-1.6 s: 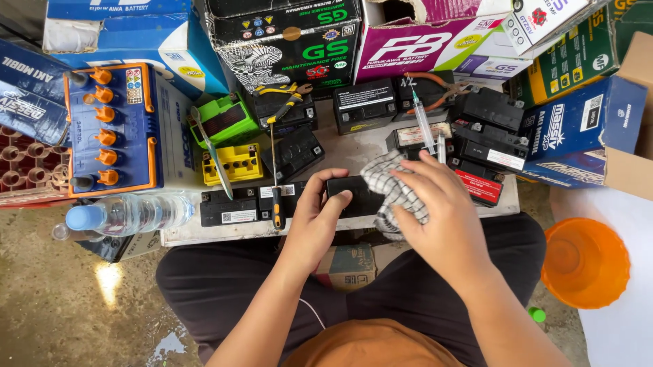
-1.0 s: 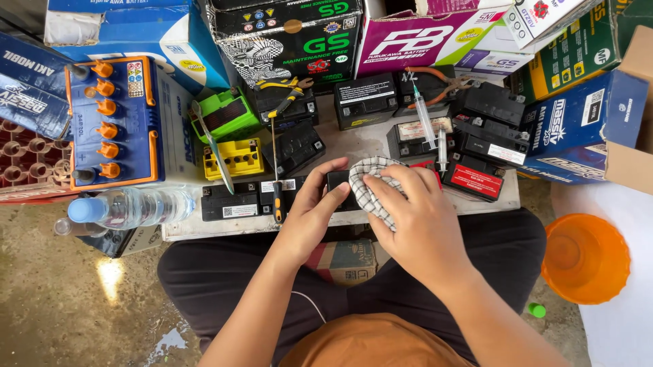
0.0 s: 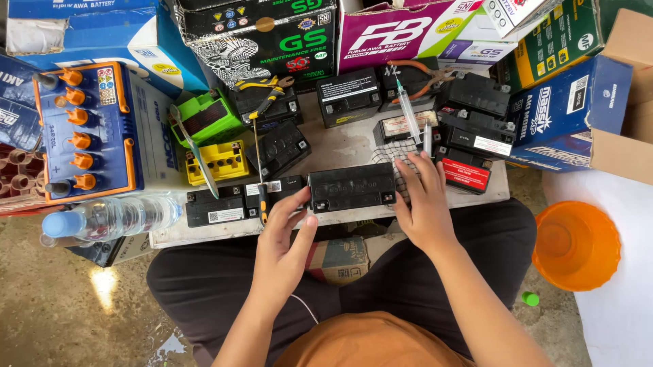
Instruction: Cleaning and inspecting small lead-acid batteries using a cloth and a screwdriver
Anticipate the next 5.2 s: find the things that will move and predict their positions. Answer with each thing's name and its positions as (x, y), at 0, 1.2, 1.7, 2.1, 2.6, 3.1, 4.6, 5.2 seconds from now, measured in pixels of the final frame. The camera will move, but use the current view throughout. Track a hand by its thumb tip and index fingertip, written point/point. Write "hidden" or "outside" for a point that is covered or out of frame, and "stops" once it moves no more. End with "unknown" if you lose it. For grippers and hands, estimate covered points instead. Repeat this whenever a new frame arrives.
black Yuasa battery: (352, 188) (348, 192) (348, 192) (348, 192) (348, 192) (362, 183) (366, 172) (368, 174)
screwdriver with black and orange handle: (260, 179) (260, 179) (254, 178) (247, 220) (409, 248) (415, 238) (378, 228) (392, 218)
left hand: (316, 219)/(310, 188) (251, 214)/(239, 199) (268, 212)/(256, 184) (261, 251)/(242, 215) (382, 299)/(373, 263) (366, 203)/(362, 155) (352, 175)/(363, 144) (353, 175)/(362, 145)
right hand: (394, 189)/(396, 159) (455, 182)/(471, 159) (418, 229)/(431, 212) (405, 259)/(409, 250) (388, 273)/(367, 255) (417, 263)/(413, 243) (378, 249)/(367, 236) (397, 239)/(387, 225)

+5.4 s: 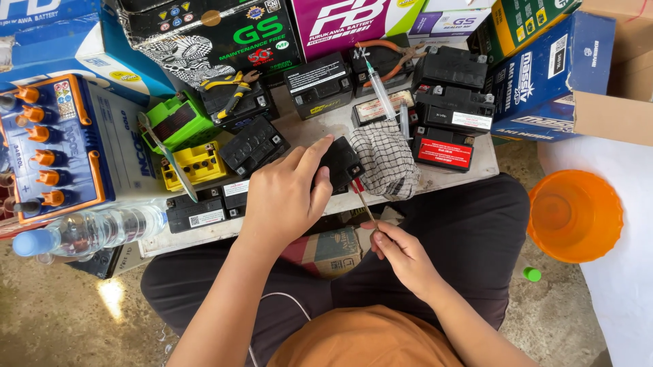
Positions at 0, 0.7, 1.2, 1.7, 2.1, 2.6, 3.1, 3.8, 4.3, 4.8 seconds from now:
black Yuasa battery: (340, 166) (335, 166) (338, 167) (337, 166) (339, 167) (343, 166) (342, 168) (318, 212) (301, 227) (302, 221)
screwdriver with black and orange handle: (372, 218) (381, 203) (389, 201) (378, 203) (388, 205) (409, 191) (413, 194) (420, 191) (420, 189) (421, 186)
left hand: (322, 170)/(330, 137) (340, 179)/(329, 138) (338, 188)/(328, 129) (342, 186)/(330, 128) (338, 188)/(332, 130) (357, 188)/(328, 135) (350, 192)/(328, 146) (314, 240)/(276, 183) (251, 229)/(259, 187) (219, 201)/(262, 168)
right hand: (378, 236)/(363, 227) (384, 211)/(376, 204) (388, 206)/(381, 203) (381, 214)/(371, 207) (395, 216)/(385, 209) (408, 200)/(399, 194) (402, 202)/(405, 193) (406, 199)/(408, 188) stops

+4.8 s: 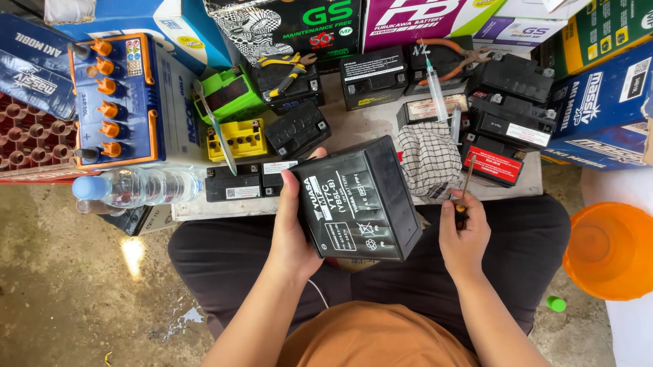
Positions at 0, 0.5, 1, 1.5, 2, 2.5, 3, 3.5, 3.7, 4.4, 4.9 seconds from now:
black Yuasa battery: (355, 202) (357, 193) (355, 190) (342, 177) (355, 158) (370, 160) (371, 164) (357, 166) stops
left hand: (283, 169)/(321, 147) (270, 169)/(322, 162) (272, 167)/(325, 166) (314, 168)/(291, 136) (382, 175)/(360, 123) (390, 174)/(380, 124) (395, 193)/(391, 124) (340, 199)/(323, 142) (332, 200)/(321, 143) (332, 195)/(324, 153) (337, 200)/(319, 145)

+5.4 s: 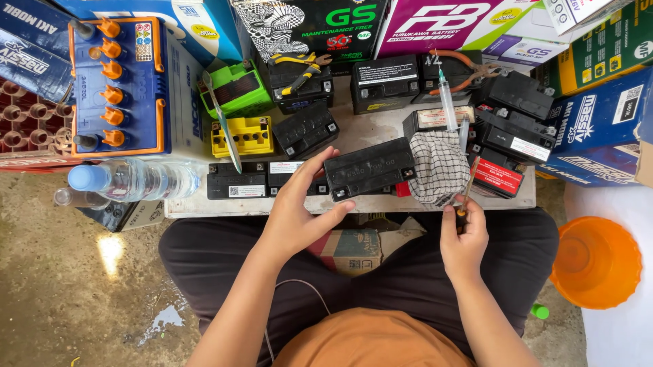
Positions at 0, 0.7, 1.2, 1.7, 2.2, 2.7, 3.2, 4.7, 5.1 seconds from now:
black Yuasa battery: (369, 168) (369, 168) (369, 168) (369, 168) (369, 168) (356, 171) (361, 173) (338, 177) (342, 175)
checkered cloth: (440, 167) (440, 167) (440, 167) (440, 167) (440, 167) (440, 167) (440, 167) (351, 148) (366, 146)
screwdriver with black and orange handle: (465, 194) (477, 170) (374, 157) (307, 158) (263, 157) (267, 144) (270, 134) (265, 164) (265, 164)
left hand: (352, 206)/(332, 148) (347, 202)/(329, 147) (335, 188)/(320, 142) (321, 184)/(315, 149) (267, 162)/(256, 142) (273, 164)/(269, 149) (281, 153)/(269, 141) (357, 199)/(333, 146) (358, 201)/(335, 152)
right hand: (447, 209)/(456, 198) (455, 186)/(470, 174) (366, 190)/(402, 142) (313, 208)/(315, 173) (340, 188)/(354, 136) (349, 199)/(355, 139) (348, 197)/(360, 140) (352, 180)/(345, 141) (369, 176)/(368, 138)

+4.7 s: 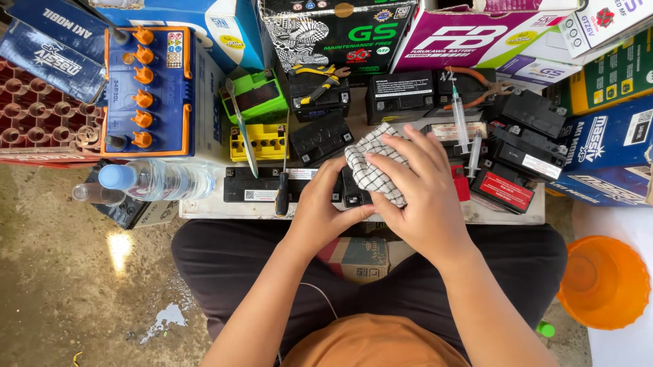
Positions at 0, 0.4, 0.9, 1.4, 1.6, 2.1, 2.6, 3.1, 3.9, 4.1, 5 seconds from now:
black Yuasa battery: (355, 189) (358, 187) (349, 200) (392, 178) (409, 170) (363, 187) (412, 167) (384, 179) (382, 179) (379, 190) (398, 184)
checkered cloth: (375, 163) (388, 161) (358, 170) (366, 171) (348, 166) (399, 167) (365, 160) (470, 181) (441, 156) (436, 162) (413, 211)
left hand: (375, 211)/(354, 159) (377, 214)/(355, 165) (365, 211)/(351, 166) (355, 209)/(351, 164) (356, 212)/(351, 167) (377, 215)/(359, 169) (369, 209)/(357, 164) (379, 212)/(360, 163) (389, 207)/(359, 166) (396, 216)/(358, 173) (424, 176)/(406, 133)
right hand: (373, 193)/(368, 156) (389, 191)/(390, 154) (360, 198)/(355, 162) (337, 194)/(359, 154) (324, 196)/(331, 166) (397, 182)/(394, 163) (350, 185)/(347, 166) (463, 169)/(460, 153) (422, 168)/(423, 153) (413, 175)/(415, 160) (405, 206)/(402, 197)

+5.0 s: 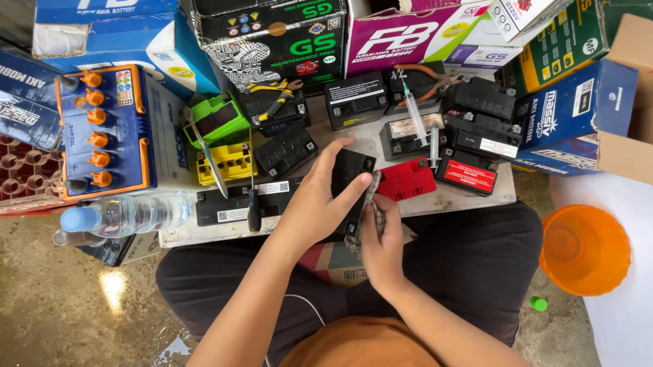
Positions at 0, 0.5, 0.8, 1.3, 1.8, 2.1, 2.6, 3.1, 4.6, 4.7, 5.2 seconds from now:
checkered cloth: (367, 212) (362, 222) (379, 198) (374, 208) (369, 219) (374, 196) (375, 185) (373, 207) (371, 195) stops
left hand: (370, 177)/(352, 138) (368, 173)/(350, 143) (371, 175)/(350, 145) (371, 173)/(350, 146) (365, 175)/(345, 144) (370, 170)/(346, 144) (367, 169)/(344, 142) (368, 167)/(345, 140) (368, 164)/(339, 137) stops
right hand: (368, 208)/(365, 199) (365, 211)/(365, 205) (371, 183)/(379, 169) (368, 203)/(370, 189) (367, 222)/(371, 208) (370, 177)/(371, 166) (371, 169)/(370, 157) (370, 187)/(369, 175) (369, 176)/(368, 162) (371, 178)/(367, 167) (369, 177)/(365, 166)

